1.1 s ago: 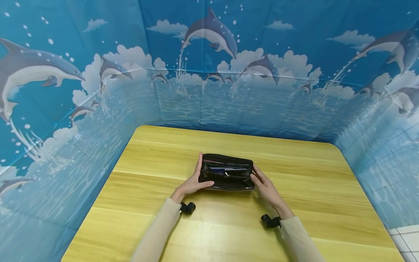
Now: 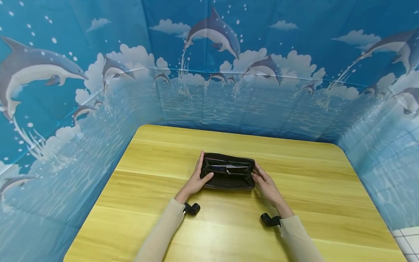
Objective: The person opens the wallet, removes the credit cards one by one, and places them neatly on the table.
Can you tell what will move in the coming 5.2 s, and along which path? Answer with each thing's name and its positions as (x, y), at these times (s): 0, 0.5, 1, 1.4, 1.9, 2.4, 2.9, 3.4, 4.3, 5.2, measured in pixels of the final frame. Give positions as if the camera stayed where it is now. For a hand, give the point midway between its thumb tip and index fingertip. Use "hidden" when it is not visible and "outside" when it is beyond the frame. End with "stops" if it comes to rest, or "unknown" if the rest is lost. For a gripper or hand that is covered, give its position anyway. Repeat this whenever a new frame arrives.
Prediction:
right hand: (261, 167) (261, 167) (262, 165) (255, 165) (243, 167) (241, 168) (242, 169) (243, 170) (242, 168) (242, 162)

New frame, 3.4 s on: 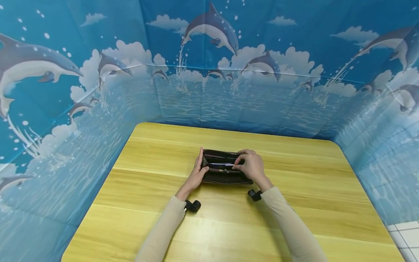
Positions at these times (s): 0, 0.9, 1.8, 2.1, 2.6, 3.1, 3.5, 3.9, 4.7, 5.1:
black credit card: hidden (232, 165) (231, 161) (232, 161) (239, 159) (249, 155) (260, 155) (272, 160) (270, 172) (268, 172)
right hand: (241, 167) (240, 165) (240, 160) (241, 159) (246, 154) (257, 150) (268, 149) (278, 152) (273, 164) (271, 165)

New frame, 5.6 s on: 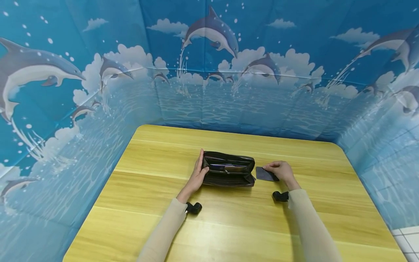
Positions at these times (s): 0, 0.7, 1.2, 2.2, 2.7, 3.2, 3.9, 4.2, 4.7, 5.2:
gold credit card: (235, 169) (235, 169) (235, 169) (235, 169) (235, 169) (235, 169) (234, 169) (233, 168) (232, 166) (236, 160)
right hand: (271, 167) (270, 168) (270, 167) (267, 169) (264, 154) (246, 169) (250, 161) (248, 165) (245, 166) (248, 157)

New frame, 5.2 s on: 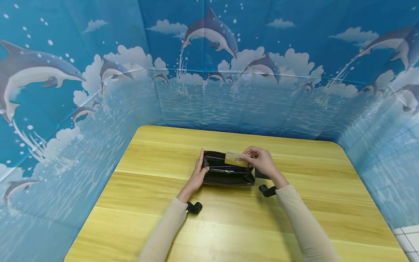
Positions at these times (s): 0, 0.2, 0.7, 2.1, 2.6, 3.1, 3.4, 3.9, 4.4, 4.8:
gold credit card: (236, 160) (236, 162) (238, 159) (284, 159) (290, 167) (290, 174) stops
right hand: (248, 157) (249, 160) (252, 158) (300, 157) (305, 166) (305, 173) (303, 174) stops

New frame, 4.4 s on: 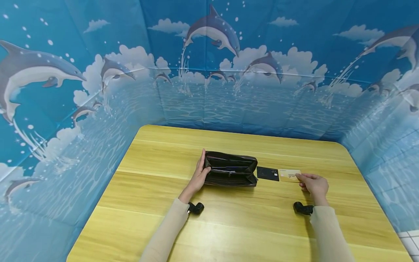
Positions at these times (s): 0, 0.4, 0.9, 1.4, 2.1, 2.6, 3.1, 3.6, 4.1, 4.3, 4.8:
right hand: (305, 175) (304, 175) (304, 175) (300, 164) (241, 161) (241, 165) (244, 165) (245, 165) (243, 165) stops

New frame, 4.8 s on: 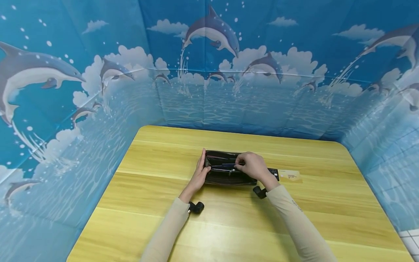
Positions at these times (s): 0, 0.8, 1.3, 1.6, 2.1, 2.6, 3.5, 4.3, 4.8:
blue credit card: (228, 166) (234, 160) (236, 158) (238, 158) (245, 156) (265, 153) (313, 169) (314, 176) (311, 178)
right hand: (242, 167) (242, 160) (246, 156) (247, 155) (254, 154) (278, 152) (326, 170) (329, 179) (325, 180)

